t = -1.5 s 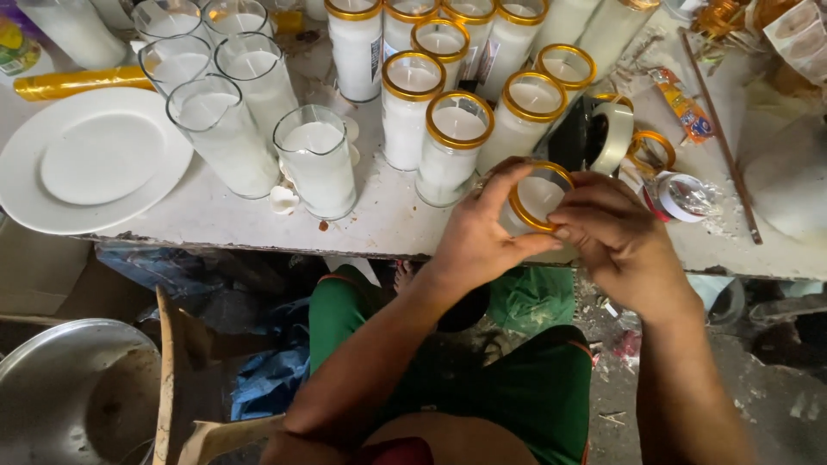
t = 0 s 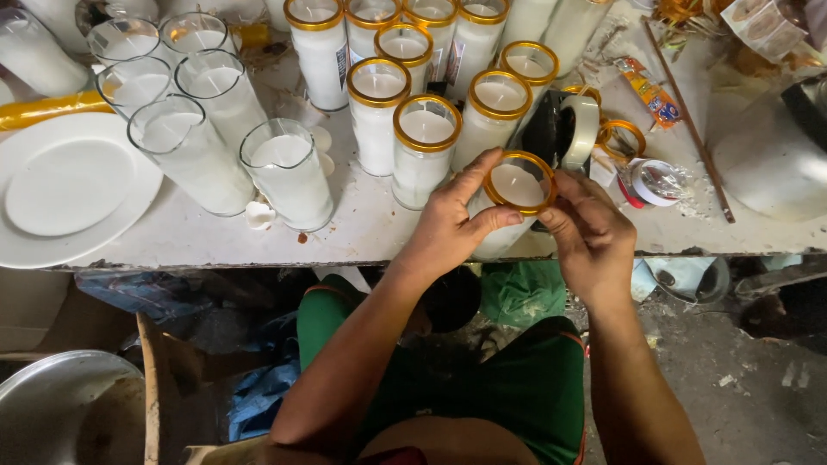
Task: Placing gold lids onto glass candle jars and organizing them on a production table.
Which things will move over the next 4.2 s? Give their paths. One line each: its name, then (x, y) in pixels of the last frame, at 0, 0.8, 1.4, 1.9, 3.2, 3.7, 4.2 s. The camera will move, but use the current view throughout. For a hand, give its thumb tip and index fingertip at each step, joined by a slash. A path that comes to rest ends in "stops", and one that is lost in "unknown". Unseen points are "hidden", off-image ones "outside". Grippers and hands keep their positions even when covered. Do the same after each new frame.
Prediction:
glass jar with white candle: (508, 207) (513, 202) (512, 201) (517, 198) (508, 196) (497, 210) (201, 254)
gold ring lid: (521, 182) (528, 177) (527, 177) (529, 177) (721, 123) (607, 210) (592, 236)
left hand: (521, 218)/(500, 149) (528, 213)/(501, 154) (527, 212)/(502, 153) (527, 210)/(496, 143) (507, 243)/(466, 182) (495, 261)/(466, 193) (251, 282)/(167, 269)
right hand: (532, 205)/(548, 173) (539, 201)/(547, 170) (540, 201)/(546, 174) (539, 208)/(577, 158) (679, 174)/(696, 162) (599, 239)/(601, 227) (585, 266)/(581, 247)

